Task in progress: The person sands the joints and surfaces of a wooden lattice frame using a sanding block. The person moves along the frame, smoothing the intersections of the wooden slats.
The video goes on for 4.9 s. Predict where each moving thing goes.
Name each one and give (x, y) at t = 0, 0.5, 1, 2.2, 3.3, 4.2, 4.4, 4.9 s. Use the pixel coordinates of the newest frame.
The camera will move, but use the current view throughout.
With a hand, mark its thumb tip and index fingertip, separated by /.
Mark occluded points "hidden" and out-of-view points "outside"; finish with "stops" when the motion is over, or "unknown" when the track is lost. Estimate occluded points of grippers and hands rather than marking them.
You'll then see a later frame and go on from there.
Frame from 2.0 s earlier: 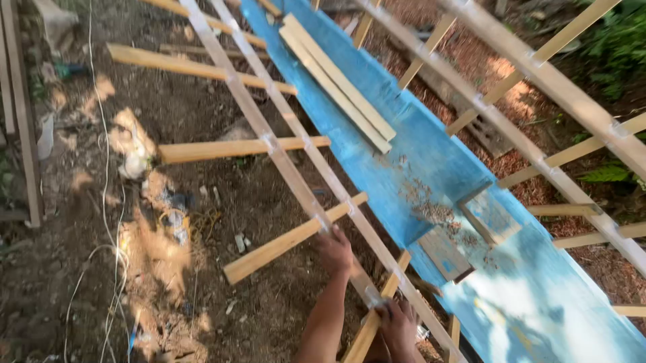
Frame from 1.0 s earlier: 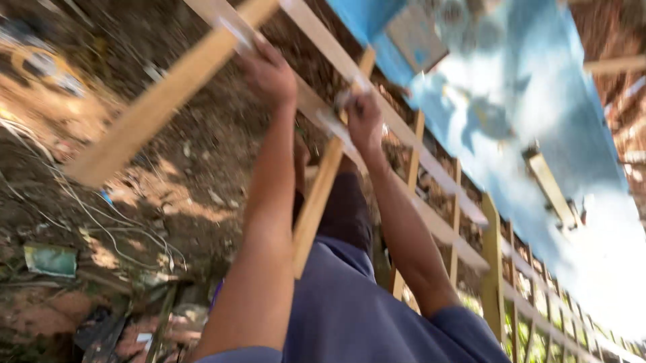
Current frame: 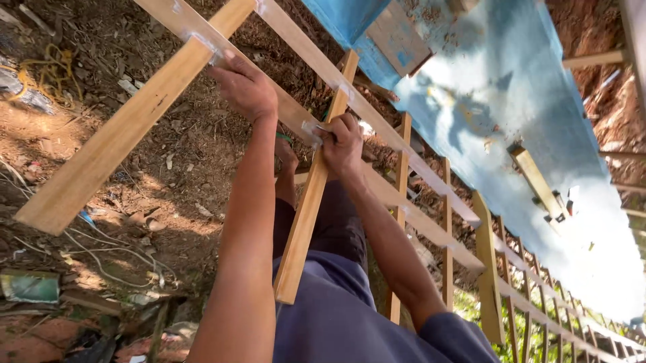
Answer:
small folded gray sandpaper pad: (326, 131) (333, 149) (329, 144) (327, 128) (324, 133) (337, 146) (327, 133) (342, 152)
left hand: (229, 53)/(227, 61) (228, 56)/(224, 58) (225, 54)/(224, 57) (228, 37)/(219, 48) (224, 44)/(225, 51) (226, 47)/(223, 52) (229, 48)/(226, 54) (228, 48)/(221, 49)
right hand: (317, 126)/(325, 130) (331, 147)/(336, 148) (326, 138)/(334, 143) (322, 120)/(332, 128) (332, 126)/(331, 133) (337, 139)/(348, 152) (329, 128)/(339, 140) (341, 145)/(349, 155)

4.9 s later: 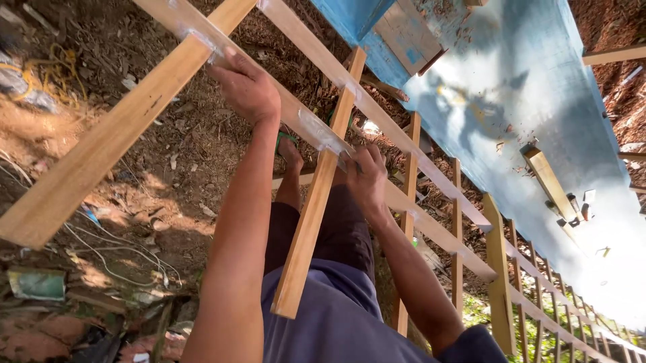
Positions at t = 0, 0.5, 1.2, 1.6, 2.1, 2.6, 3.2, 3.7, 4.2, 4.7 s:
small folded gray sandpaper pad: (347, 160) (330, 141) (338, 143) (337, 138) (328, 132) (340, 148) (398, 183) (396, 174) (396, 166) (399, 167)
left hand: (231, 53)/(224, 53) (233, 54)/(228, 60) (233, 56)/(226, 55) (238, 45)/(223, 55) (250, 46)/(231, 56) (249, 46)/(226, 53) (243, 44)/(217, 44) (325, 150)/(310, 129) (308, 142)/(340, 134) (304, 134)/(302, 128)
right hand: (346, 153)/(354, 164) (335, 134)/(332, 142) (333, 135)/(339, 142) (328, 133)/(333, 134) (325, 127)/(327, 129) (334, 140)/(345, 148) (402, 172)/(400, 178) (401, 162)/(402, 169) (403, 152)/(400, 161) (406, 153)/(403, 159)

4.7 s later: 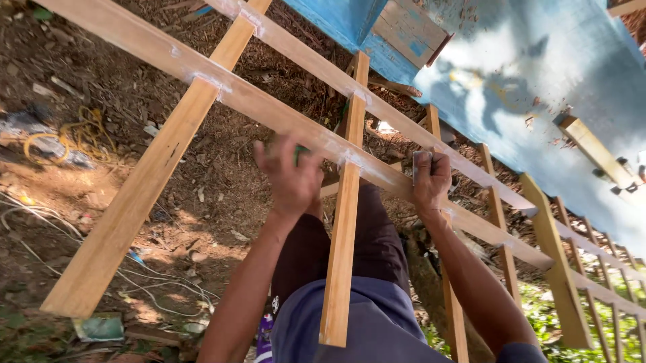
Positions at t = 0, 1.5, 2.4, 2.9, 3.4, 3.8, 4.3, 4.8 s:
small folded gray sandpaper pad: (420, 165) (349, 152) (339, 152) (354, 157) (344, 153) (353, 170) (348, 162) (349, 157)
left hand: (316, 151)/(314, 145) (243, 89)/(214, 99) (241, 84)/(235, 100) (245, 88)/(227, 98) (242, 83)/(235, 97) (243, 86)/(236, 100) (243, 86)/(229, 97) (242, 85)/(229, 96)
right hand: (425, 150)/(423, 157) (349, 144)/(349, 150) (345, 140)/(346, 151) (360, 145)/(353, 152) (357, 147)/(349, 154) (355, 155)/(361, 161) (358, 150)/(355, 156) (347, 148)/(356, 155)

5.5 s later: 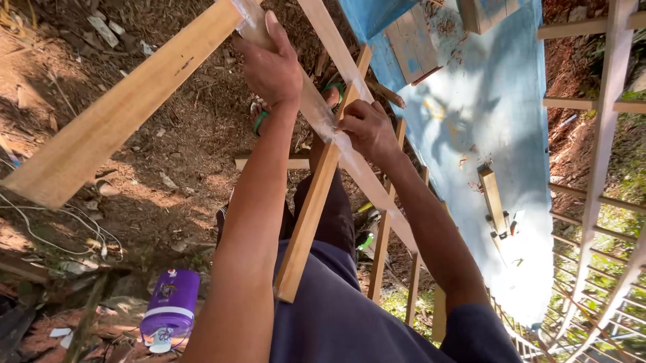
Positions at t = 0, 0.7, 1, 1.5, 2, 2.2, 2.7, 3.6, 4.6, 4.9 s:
small folded gray sandpaper pad: (338, 127) (331, 134) (324, 134) (338, 125) (335, 130) (322, 137) (340, 137) (342, 142) (384, 151) (386, 153)
left hand: (275, 22)/(244, 27) (280, 29)/(238, 25) (277, 26)/(245, 28) (275, 25)/(241, 24) (277, 25)/(238, 24) (275, 28)/(245, 30) (270, 22)/(243, 29) (269, 22)/(249, 31) (317, 152)/(342, 141) (277, 92)/(307, 71)
right hand: (345, 120)/(338, 127) (334, 125)/(332, 139) (324, 126)/(323, 134) (344, 117)/(341, 127) (333, 126)/(334, 132) (326, 129)/(323, 139) (337, 131)/(345, 138) (350, 137)/(350, 146) (382, 135)/(387, 139) (384, 137)/(387, 142)

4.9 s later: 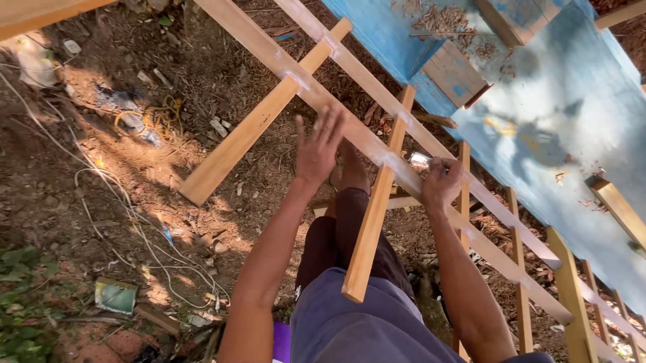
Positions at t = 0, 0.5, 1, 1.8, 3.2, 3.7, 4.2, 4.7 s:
small folded gray sandpaper pad: (442, 168) (439, 166) (439, 171) (453, 150) hidden (268, 36) (265, 10) outside
left hand: (330, 131)/(349, 108) (331, 140)/(335, 95) (354, 183)/(378, 167) (209, 135)/(220, 136) outside unknown
right hand: (436, 154)/(441, 158) (434, 155)/(438, 159) (434, 158)/(437, 162) (467, 134)/(466, 136) unknown

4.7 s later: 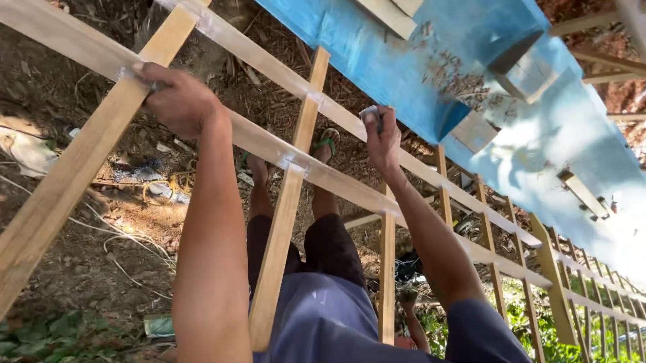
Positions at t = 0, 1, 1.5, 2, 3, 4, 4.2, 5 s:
small folded gray sandpaper pad: (371, 116) (328, 96) (346, 114) (324, 94) (331, 99) (350, 111) (337, 98) (339, 106)
left hand: (138, 72)/(178, 82) (150, 71)/(191, 87) (155, 76)/(185, 86) (160, 76)/(191, 90) (161, 78)/(191, 89) (158, 77)/(185, 88) (156, 72)/(191, 86) (158, 75)/(185, 87)
right hand: (368, 114)/(371, 112) (324, 95)/(326, 91) (335, 108)/(337, 100) (316, 96)/(320, 87) (323, 100)/(326, 93) (338, 106)/(341, 102) (328, 99)/(331, 94) (327, 102)/(333, 97)

